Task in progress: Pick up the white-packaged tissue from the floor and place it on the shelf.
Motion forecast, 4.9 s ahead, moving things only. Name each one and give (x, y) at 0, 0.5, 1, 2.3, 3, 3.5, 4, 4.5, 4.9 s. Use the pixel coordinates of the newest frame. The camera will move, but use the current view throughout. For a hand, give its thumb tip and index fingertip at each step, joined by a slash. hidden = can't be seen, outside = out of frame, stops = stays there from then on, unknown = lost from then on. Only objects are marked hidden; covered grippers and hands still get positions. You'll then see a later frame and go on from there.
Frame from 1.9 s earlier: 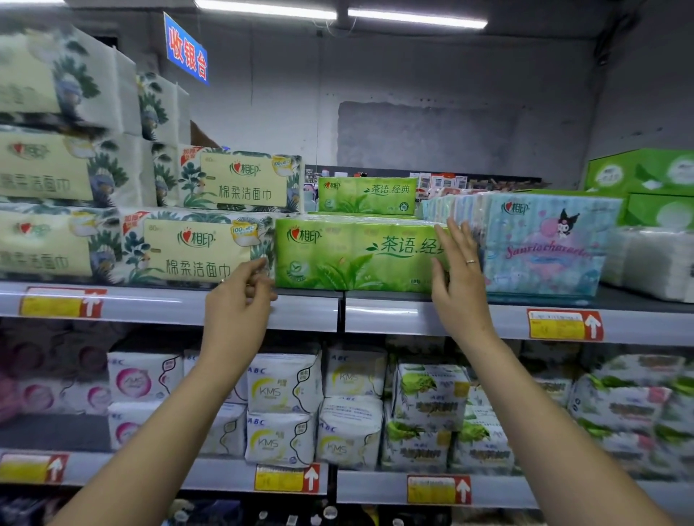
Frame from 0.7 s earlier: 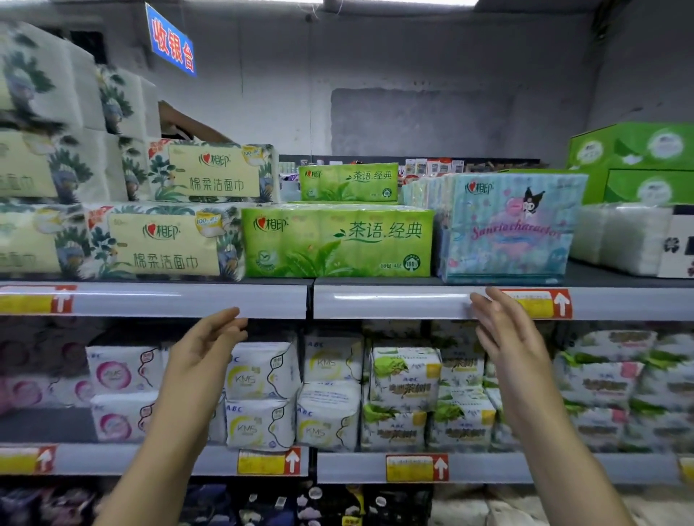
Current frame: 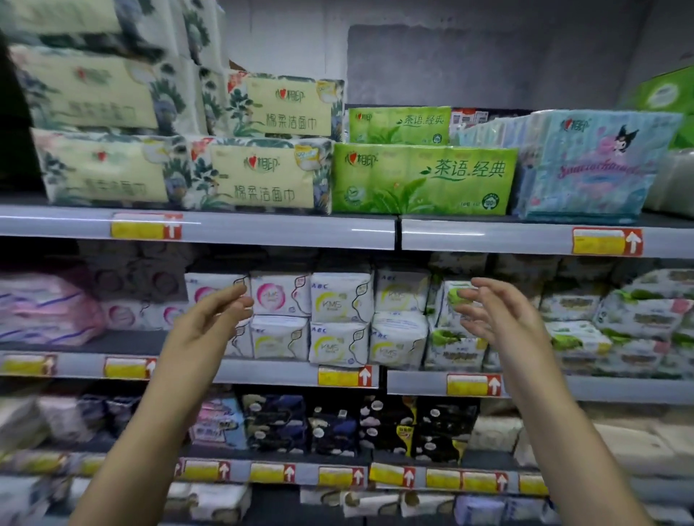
left hand: (241, 301)/(249, 283) (140, 353)/(155, 340) (120, 402)/(134, 383) outside outside outside outside outside outside
right hand: (482, 287)/(469, 279) (393, 348)/(389, 336) (350, 391)/(342, 383) outside outside outside outside outside outside

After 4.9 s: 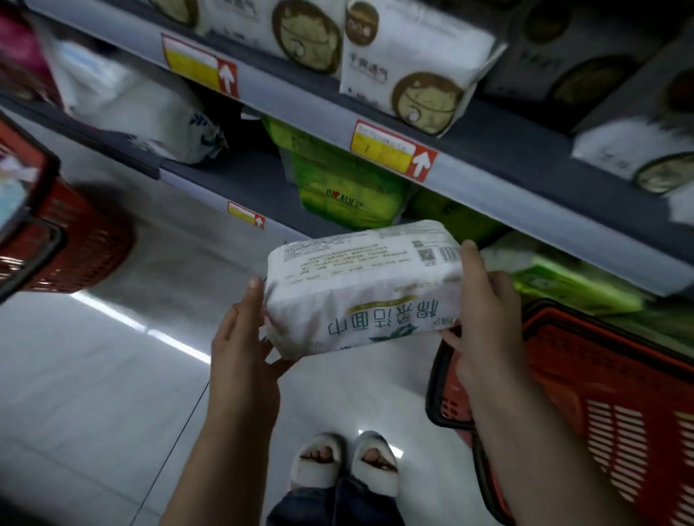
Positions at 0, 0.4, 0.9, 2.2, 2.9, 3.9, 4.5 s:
white leaf-patterned tissue pack: (367, 289) (502, 252) hidden hidden hidden hidden hidden
left hand: (257, 282)/(280, 292) (214, 226)/(251, 231) unknown
right hand: (463, 244)/(454, 272) (689, 257)/(687, 287) unknown

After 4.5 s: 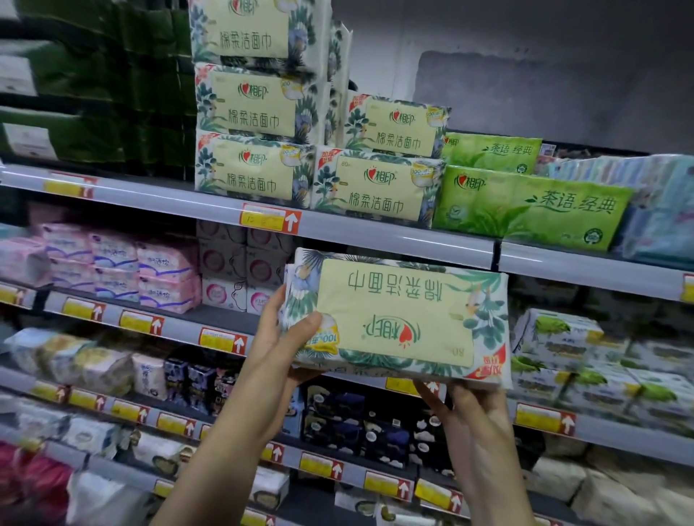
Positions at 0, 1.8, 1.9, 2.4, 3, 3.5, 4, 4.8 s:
white leaf-patterned tissue pack: (397, 318) (297, 351) (289, 327) (335, 278) (403, 253) (362, 215) (388, 92) (387, 115)
left hand: (323, 317)/(289, 278) (242, 298)/(258, 296) (235, 295)/(246, 296) (285, 285)/(265, 278) (337, 265)/(329, 259) (305, 234)/(302, 229) (321, 109)/(322, 106) (352, 140)/(337, 110)
right hand: (445, 379)/(463, 337) (358, 333)/(318, 339) (371, 322)/(323, 340) (397, 305)/(430, 263) (467, 283)/(489, 244) (412, 239)/(449, 211) (431, 116)/(462, 85) (421, 137)/(436, 124)

